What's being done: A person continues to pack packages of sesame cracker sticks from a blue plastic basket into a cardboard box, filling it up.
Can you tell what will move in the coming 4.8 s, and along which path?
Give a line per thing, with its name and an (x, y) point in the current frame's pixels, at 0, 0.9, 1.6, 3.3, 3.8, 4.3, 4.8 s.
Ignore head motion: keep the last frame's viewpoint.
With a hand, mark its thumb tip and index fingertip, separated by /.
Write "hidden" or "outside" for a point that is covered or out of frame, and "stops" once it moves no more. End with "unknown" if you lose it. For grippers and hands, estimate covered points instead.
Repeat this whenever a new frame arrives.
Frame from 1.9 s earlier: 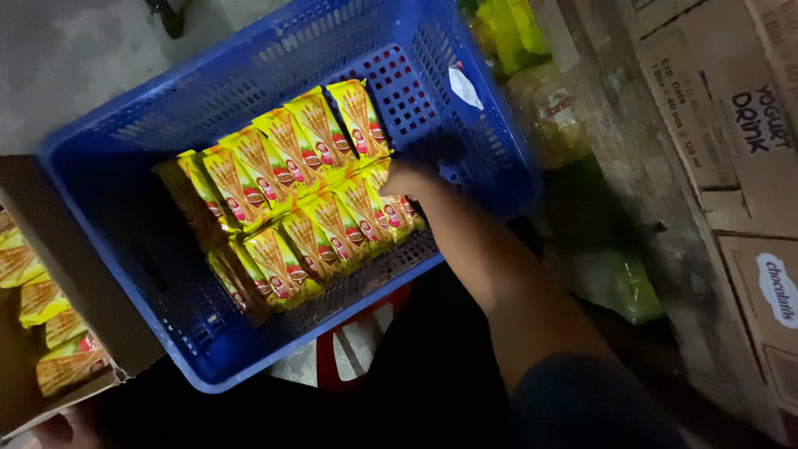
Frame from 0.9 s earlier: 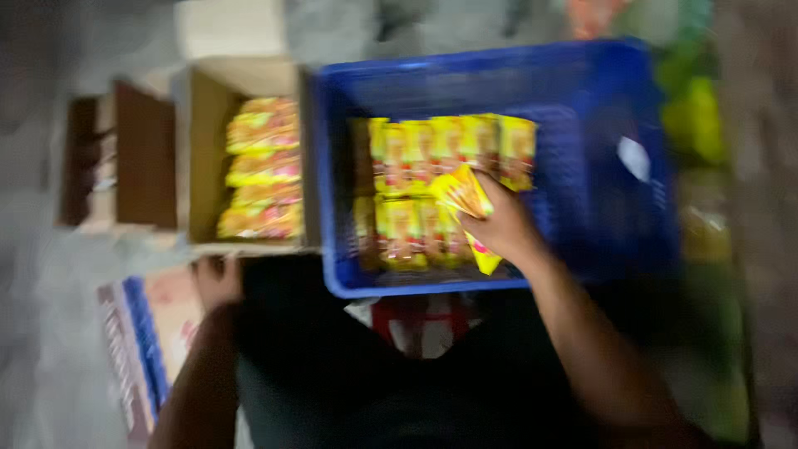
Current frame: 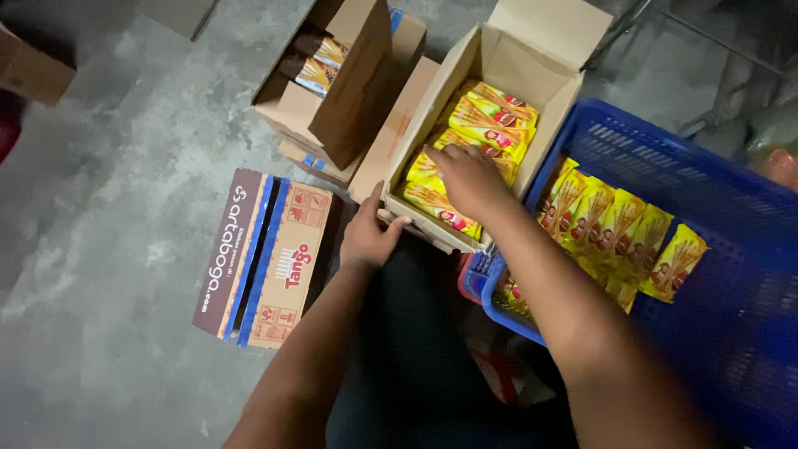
yellow cracker stick packet: (675, 262) (675, 262) (675, 262) (663, 289) (694, 286) (552, 200) (460, 143)
left hand: (408, 220)/(380, 187) (408, 219)/(380, 186) (395, 213)/(383, 206) unknown
right hand: (441, 182)/(429, 157) (414, 191)/(421, 159) (633, 299)/(627, 288) (642, 305)/(675, 290) (703, 306)/(721, 277) (556, 237)/(569, 190) (459, 168)/(450, 126)

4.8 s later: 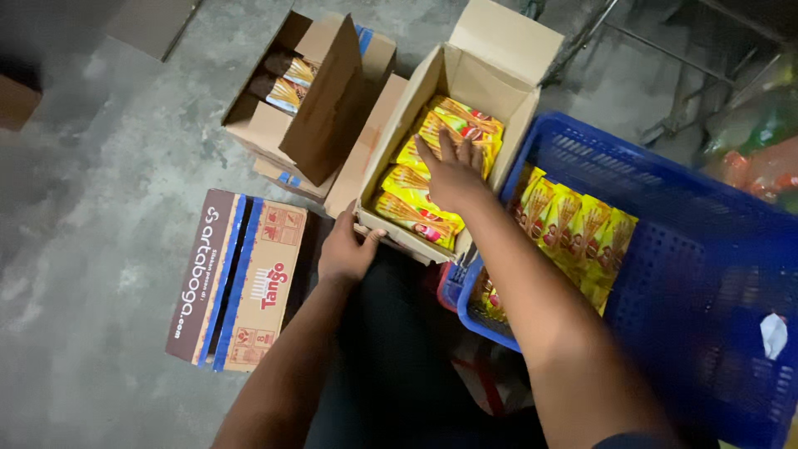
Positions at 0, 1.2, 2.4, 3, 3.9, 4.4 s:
yellow cracker stick packet: (587, 315) (587, 315) (579, 321) (643, 312) (488, 129) (474, 109)
right hand: (431, 184)/(419, 144) (430, 189)/(428, 166) (572, 316)/(578, 314) (644, 296)/(636, 301) (493, 168)/(493, 121) (467, 121)/(451, 97)

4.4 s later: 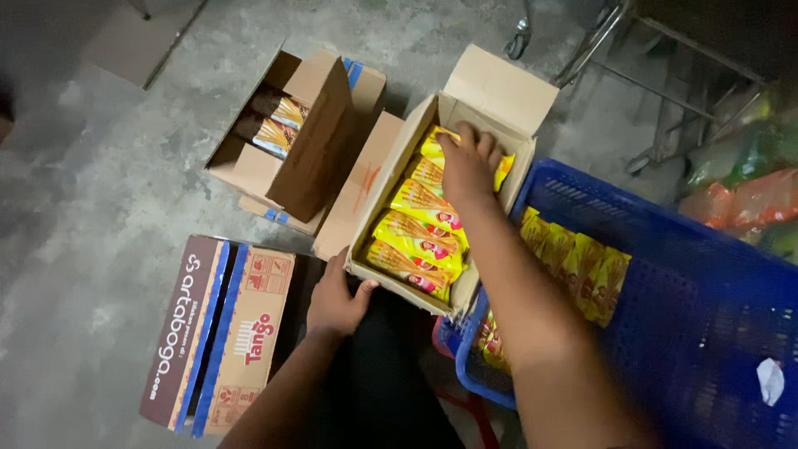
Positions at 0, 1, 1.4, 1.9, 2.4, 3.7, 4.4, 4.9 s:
yellow cracker stick packet: hidden hidden hidden hidden (550, 345) (602, 322) (412, 260) (408, 264)
left hand: (379, 282)/(354, 250) (377, 282)/(354, 250) (373, 281)/(350, 261) (369, 283)/(361, 257) (370, 279)/(361, 260) (356, 272)/(345, 249) (378, 282)/(351, 263) (380, 283)/(351, 254)
right hand: (457, 168)/(441, 144) (415, 177)/(433, 153) (455, 205)/(448, 188) (565, 345)/(560, 338) (560, 355)/(560, 363) (597, 322)/(605, 310) (415, 282)/(396, 249) (400, 281)/(377, 258)

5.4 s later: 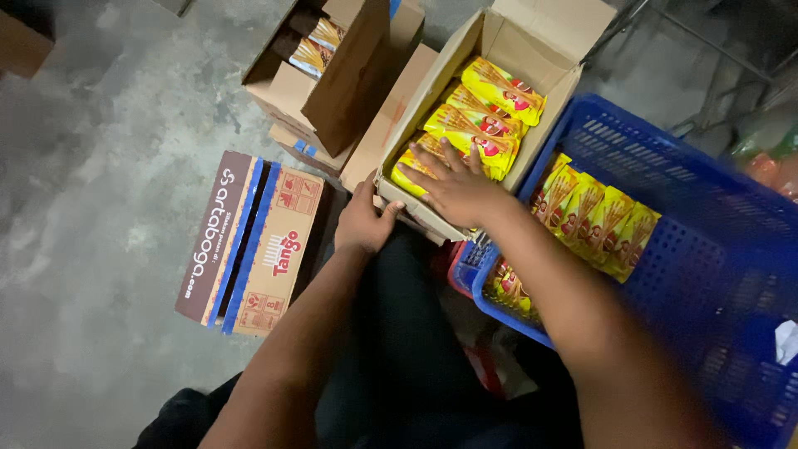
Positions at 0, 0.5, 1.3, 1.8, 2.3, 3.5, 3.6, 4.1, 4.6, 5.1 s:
yellow cracker stick packet: (633, 241) (633, 241) (633, 241) (620, 245) (611, 262) (447, 141) (445, 142) (448, 144) stops
left hand: (402, 201)/(376, 173) (401, 202)/(373, 173) (385, 200)/(380, 177) (400, 189)/(390, 167) (386, 188)/(379, 168) (403, 197)/(379, 179) (403, 198)/(379, 175) (401, 197)/(377, 172) (399, 198)/(375, 170) (388, 203)/(373, 189)
right hand: (424, 197)/(403, 171) (455, 183)/(443, 172) (622, 258)/(616, 259) (597, 270)/(629, 241) (605, 279)/(622, 246) (454, 164)/(435, 139) (439, 168)/(427, 137) (416, 156)/(443, 119) (416, 158)/(433, 121) (555, 239)/(550, 233)

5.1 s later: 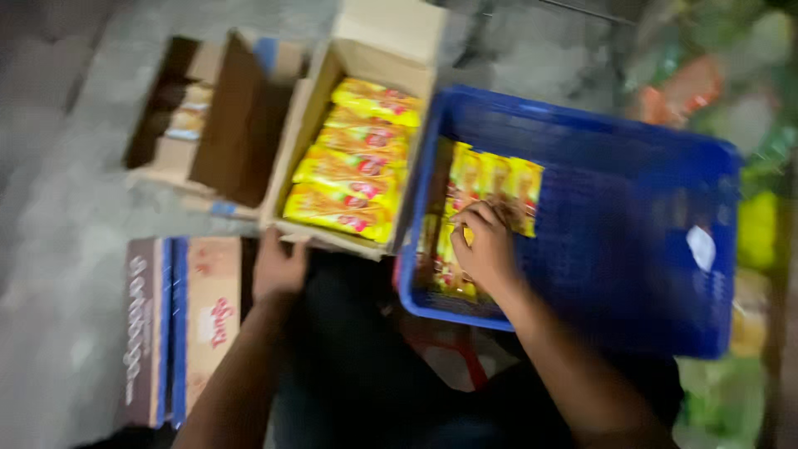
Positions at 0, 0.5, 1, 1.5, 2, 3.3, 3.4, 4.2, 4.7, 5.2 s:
yellow cracker stick packet: (524, 196) (522, 195) (523, 223) (522, 223) (522, 192) (365, 125) (363, 124) (351, 119) stops
left hand: (305, 245)/(287, 235) (298, 239)/(288, 223) (304, 232)/(286, 214) (307, 232)/(294, 215) (296, 241)/(278, 220) (308, 236)/(279, 221) (305, 237)/(280, 223) (300, 243)/(281, 223) (295, 237)/(286, 221) (307, 231)/(292, 217)
right hand: (461, 229)/(454, 226) (519, 220)/(523, 194) (522, 252)/(522, 245) (522, 245)/(530, 208) (535, 219)/(525, 170) (325, 150)/(333, 110) (322, 148)/(333, 108) (487, 214)/(481, 209) (455, 255)/(474, 249) (482, 244)/(489, 236)

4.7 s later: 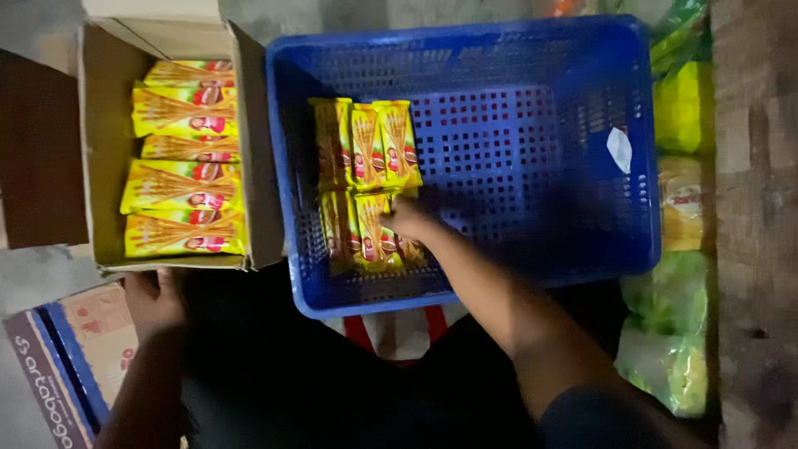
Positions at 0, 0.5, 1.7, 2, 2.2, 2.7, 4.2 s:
yellow cracker stick packet: (408, 232) (410, 214) (99, 63) (166, 51) (170, 57) (166, 71) (168, 60)
left hand: (163, 269)/(152, 252) (166, 262)/(153, 246) (186, 263)/(165, 257) (177, 259)/(150, 251) (171, 258)/(141, 245) (166, 261)/(137, 246) (168, 265)/(147, 245)
right hand: (376, 221)/(399, 207) (404, 200)/(412, 189) (152, 111)/(74, 54) (166, 86)/(130, 56) (173, 89)/(138, 59) (127, 121)/(121, 71) (396, 167)/(404, 146)

